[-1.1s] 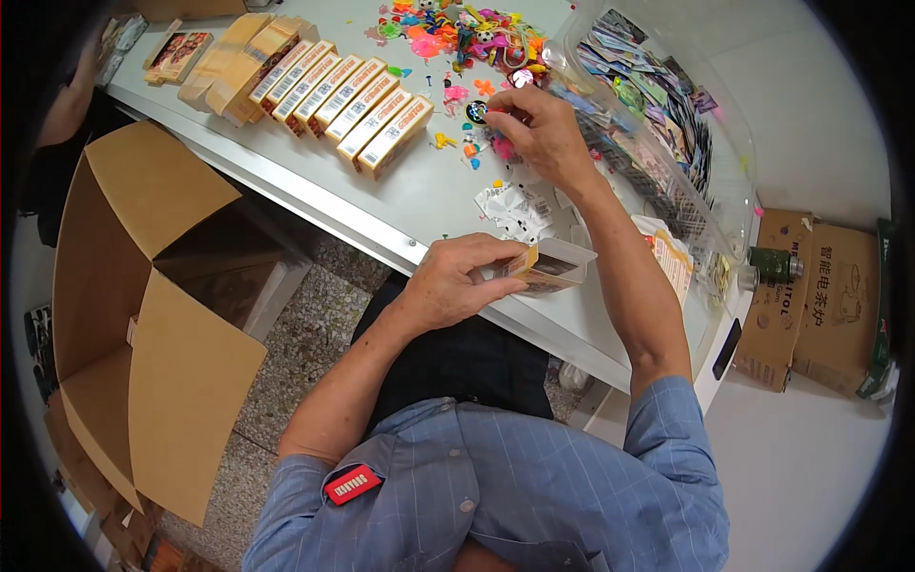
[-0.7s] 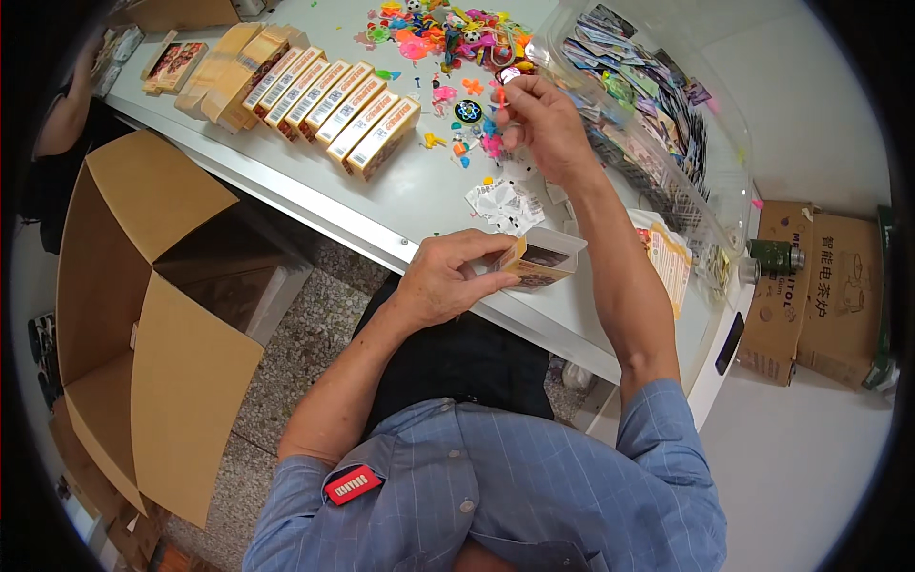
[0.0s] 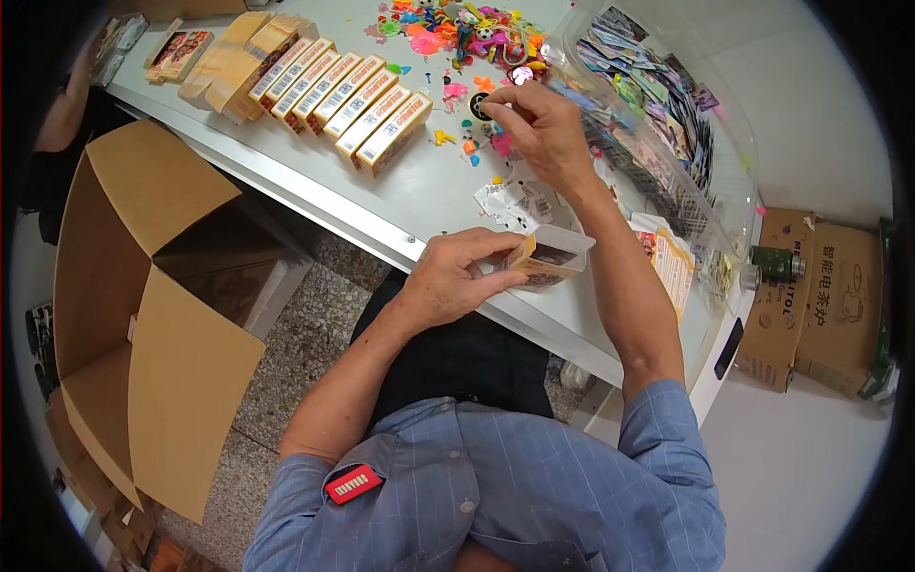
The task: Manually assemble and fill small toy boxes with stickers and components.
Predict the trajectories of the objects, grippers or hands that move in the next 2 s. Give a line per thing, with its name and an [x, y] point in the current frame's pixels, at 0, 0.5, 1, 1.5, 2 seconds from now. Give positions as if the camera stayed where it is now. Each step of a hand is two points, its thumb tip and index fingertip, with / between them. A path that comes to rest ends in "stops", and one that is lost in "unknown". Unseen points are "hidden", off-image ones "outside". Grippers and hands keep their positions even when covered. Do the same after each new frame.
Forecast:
round black chip: [480, 106] [559, 243] hidden hidden hidden
right hand: [490, 110]/[489, 103] [577, 260]/[572, 252] [587, 261]/[588, 227] [605, 253]/[611, 222] [569, 266]/[559, 247]

